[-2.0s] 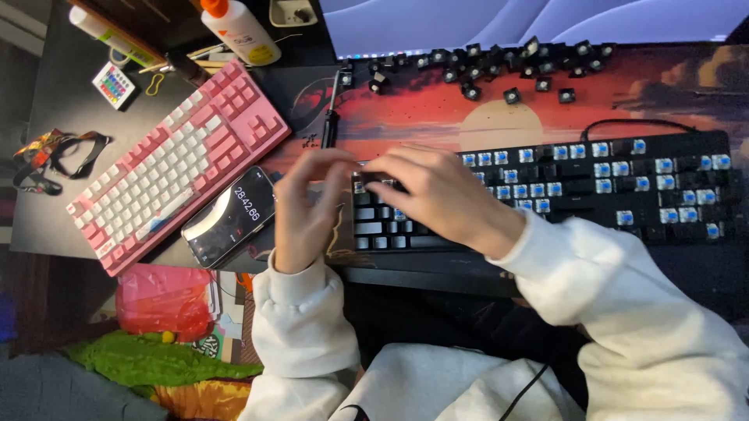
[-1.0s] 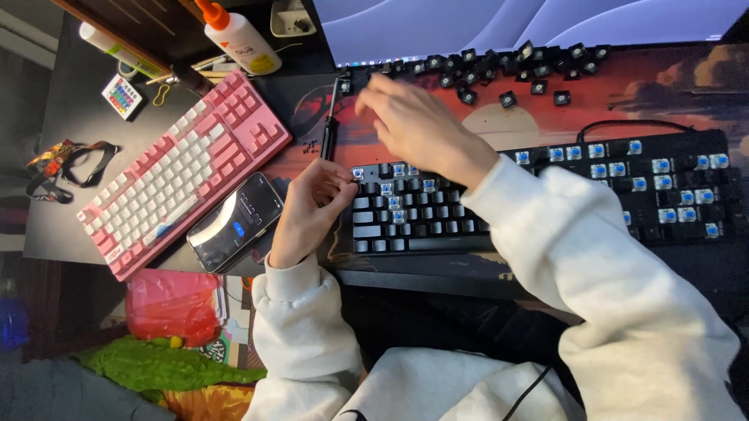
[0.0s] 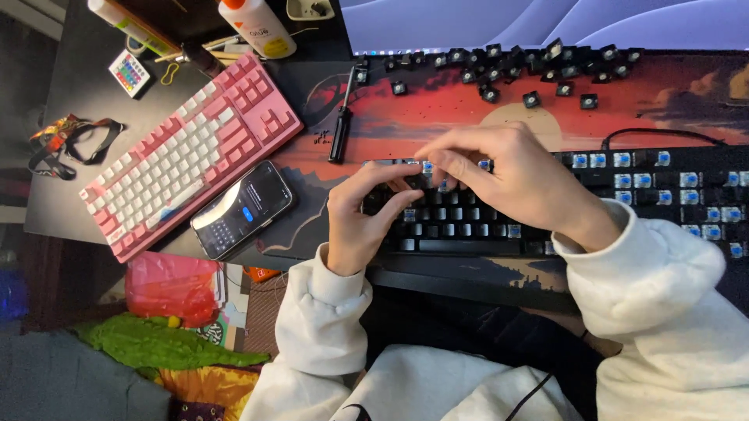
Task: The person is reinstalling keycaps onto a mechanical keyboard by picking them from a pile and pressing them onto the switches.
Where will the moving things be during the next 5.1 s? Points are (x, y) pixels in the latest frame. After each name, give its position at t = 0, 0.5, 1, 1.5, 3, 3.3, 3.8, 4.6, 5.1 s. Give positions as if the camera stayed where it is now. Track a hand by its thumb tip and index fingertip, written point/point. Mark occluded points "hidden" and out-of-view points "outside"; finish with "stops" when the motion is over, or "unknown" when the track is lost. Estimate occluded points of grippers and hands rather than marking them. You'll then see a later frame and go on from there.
black keycap: (399, 88) (399, 88) (399, 88) (399, 88) (386, 141) (405, 168) (406, 182) hidden hidden
black keycap: (438, 171) (413, 185) (401, 196) hidden hidden hidden hidden hidden hidden
left hand: (423, 190)/(421, 164) (408, 182)/(419, 157) (377, 181)/(385, 153) (397, 197)/(413, 157) (387, 175)/(374, 156) (400, 181)/(393, 166) (399, 182)/(403, 172) (410, 214)/(406, 160) (409, 207)/(409, 157)
right hand: (435, 151)/(421, 166) (423, 193)/(395, 174) (404, 207)/(402, 188) (407, 203)/(408, 207) (398, 151)/(380, 132) (417, 175)/(404, 159) (412, 191)/(402, 172) (415, 217)/(413, 205) (441, 198)/(441, 195)

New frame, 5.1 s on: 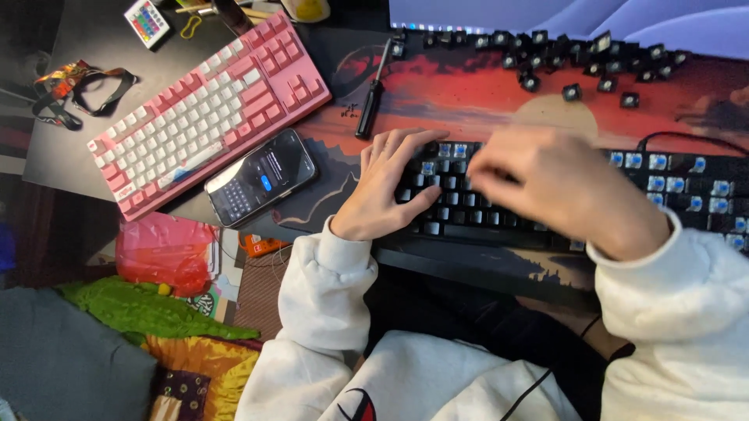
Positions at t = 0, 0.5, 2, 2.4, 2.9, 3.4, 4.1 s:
left hand: (439, 189)/(443, 137) (450, 207)/(449, 149) (449, 211)/(451, 158) (449, 213)/(451, 160) (449, 214)/(449, 159) (449, 214)/(449, 158) (458, 220)/(451, 160)
right hand: (473, 182)/(472, 180) (461, 229)/(472, 214) (461, 226)/(468, 198) (456, 233)/(474, 209) (461, 223)/(477, 218) (453, 228)/(474, 224) (472, 163)/(481, 160)

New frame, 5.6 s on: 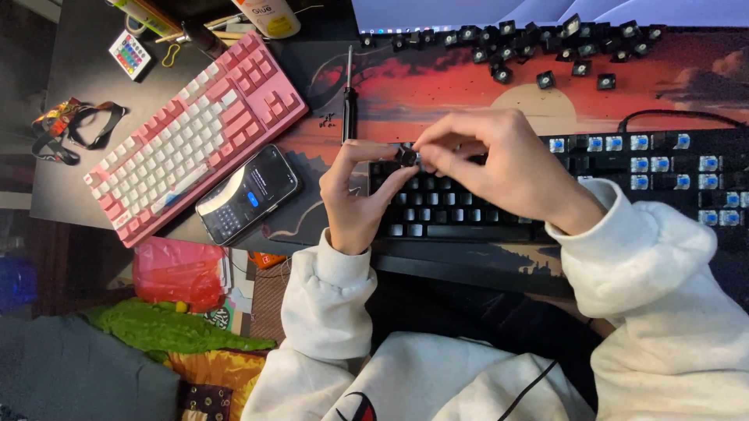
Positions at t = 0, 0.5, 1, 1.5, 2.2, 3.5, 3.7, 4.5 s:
black keycap: (406, 156) (417, 157) (437, 141) (443, 145) hidden hidden hidden hidden
black keycap: hidden hidden hidden hidden hidden (438, 172) (434, 169) (422, 161)
left hand: (413, 168)/(391, 156) (422, 172)/(397, 162) (206, 171)/(184, 160) (240, 186)/(180, 171) (216, 164)/(156, 146) (426, 178)/(424, 148) (431, 179)/(421, 147) (343, 147)/(368, 141)
right hand: (423, 157)/(412, 149) (417, 170)/(410, 150) (437, 154)/(430, 133) (442, 160)/(442, 139) (442, 148)/(452, 154) (440, 189)/(433, 162) (442, 183)/(424, 152) (426, 164)/(421, 161)

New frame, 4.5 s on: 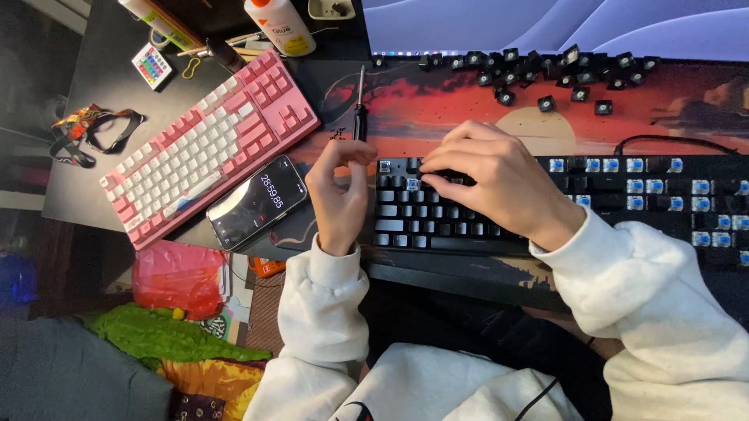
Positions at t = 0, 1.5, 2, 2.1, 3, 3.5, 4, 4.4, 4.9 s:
black keycap: hidden hidden (440, 120) (453, 150) (420, 159) (383, 162) hidden hidden hidden
black keycap: (379, 62) (379, 62) (379, 62) (379, 62) (379, 62) (379, 62) (379, 62) (395, 86) (418, 121)
left hand: (351, 158)/(376, 152) (375, 174)/(394, 169) (369, 171)/(387, 166) (369, 171)/(386, 166) (352, 163)/(375, 159) stops
right hand: (430, 176)/(425, 173) (430, 67)/(404, 41) (443, 133)/(429, 114) (455, 160)/(438, 144) (430, 171)/(422, 160) (390, 170)/(393, 156) (376, 146)/(394, 156) (393, 65)/(371, 46) (414, 138)/(415, 124)

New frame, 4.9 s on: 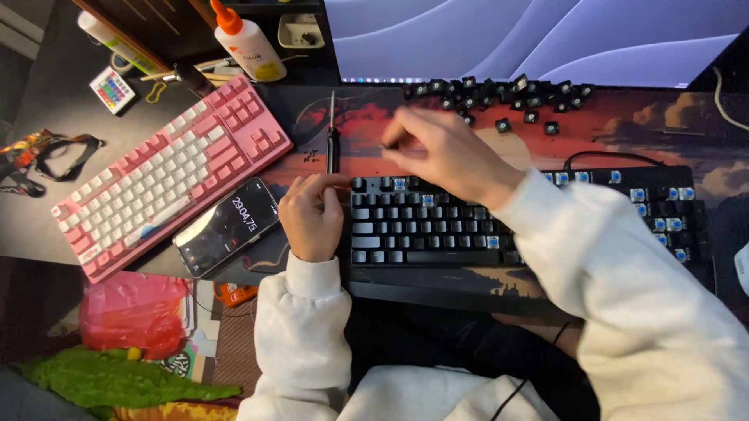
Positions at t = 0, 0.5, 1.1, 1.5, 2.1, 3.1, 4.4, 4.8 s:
black keycap: (390, 145) (437, 197) (435, 174) (401, 178) hidden hidden hidden hidden
black keycap: hidden hidden hidden hidden hidden (434, 84) (443, 171) (452, 178)
left hand: (321, 187)/(349, 183) (322, 188)/(349, 184) (322, 189)/(350, 184) (323, 190)/(350, 184) (323, 188)/(350, 184) (328, 190)/(347, 182) (369, 189)/(366, 158) (344, 177)/(358, 159)
right hand: (386, 161)/(386, 147) (427, 208)/(436, 192) (439, 181)/(435, 171) (405, 183)/(406, 179) (401, 188)/(410, 188) (422, 100)/(413, 84) (450, 179)/(446, 164) (460, 178)/(457, 172)

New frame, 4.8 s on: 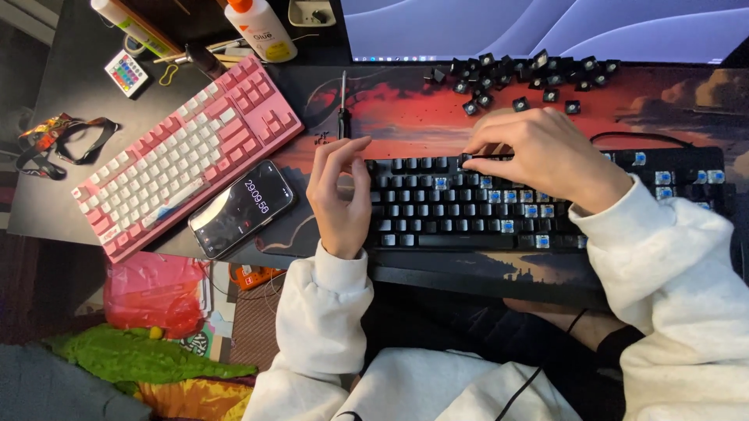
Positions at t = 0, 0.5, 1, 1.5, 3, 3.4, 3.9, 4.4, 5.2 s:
black keycap: (470, 108) (470, 108) (453, 142) (433, 182) (491, 195) (509, 196) (509, 199) (512, 198) hidden
left hand: (354, 158)/(368, 140) (354, 158)/(374, 141) (358, 160)/(374, 147) (421, 187)/(423, 172) (370, 167)/(385, 167) stops
right hand: (473, 159)/(470, 153) (468, 157)/(472, 161) (473, 110)/(462, 96) (444, 188)/(424, 162) (501, 211)/(492, 198) (512, 209)/(509, 199) (513, 205)/(508, 195) (512, 202)/(510, 190) (508, 215)/(503, 199)

